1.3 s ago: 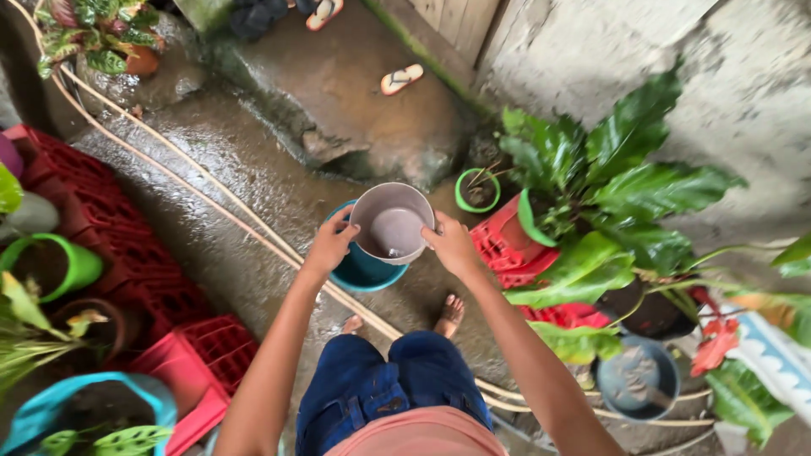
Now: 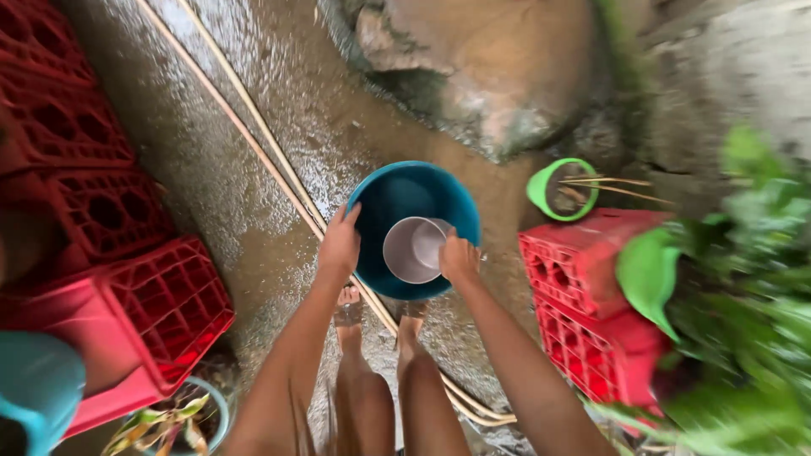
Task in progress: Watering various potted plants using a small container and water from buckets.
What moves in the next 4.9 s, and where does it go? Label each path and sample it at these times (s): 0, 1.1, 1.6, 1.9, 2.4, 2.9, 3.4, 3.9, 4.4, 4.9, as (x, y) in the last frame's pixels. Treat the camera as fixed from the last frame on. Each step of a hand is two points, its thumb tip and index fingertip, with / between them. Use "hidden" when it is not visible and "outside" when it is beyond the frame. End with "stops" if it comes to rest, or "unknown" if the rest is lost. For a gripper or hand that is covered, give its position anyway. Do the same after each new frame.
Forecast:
small pinkish-gray plastic container: (417, 250) (398, 232) (502, 330) outside outside outside outside outside outside outside
left hand: (352, 234)/(358, 205) (348, 215)/(362, 194) (461, 289)/(473, 276) outside/(655, 428) outside outside outside outside outside outside
right hand: (446, 245)/(453, 232) (425, 243)/(423, 217) (525, 368)/(518, 349) outside outside outside outside outside outside outside

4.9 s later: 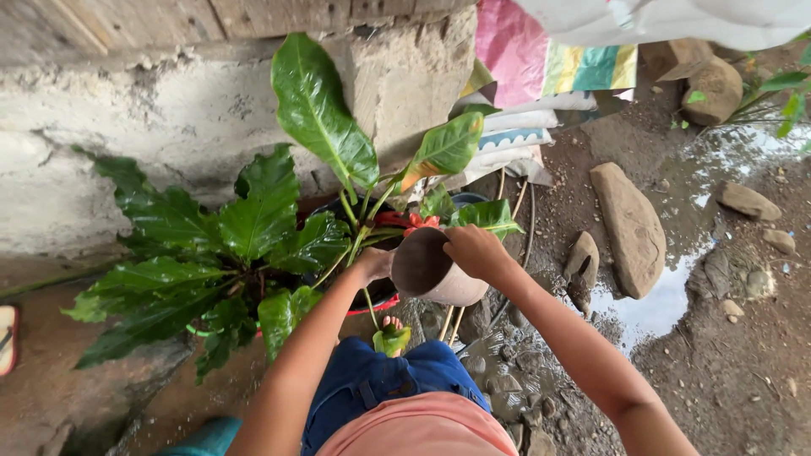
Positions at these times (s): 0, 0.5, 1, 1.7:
small pinkish-gray plastic container: (436, 266) (379, 269) (393, 203) (428, 184)
left hand: (405, 248)/(401, 265) (344, 267)/(338, 280) (351, 214)/(350, 213) (374, 197)/(366, 196)
right hand: (447, 245)/(452, 244) (381, 245)/(390, 239) (402, 173)/(414, 178) (439, 153)/(441, 144)

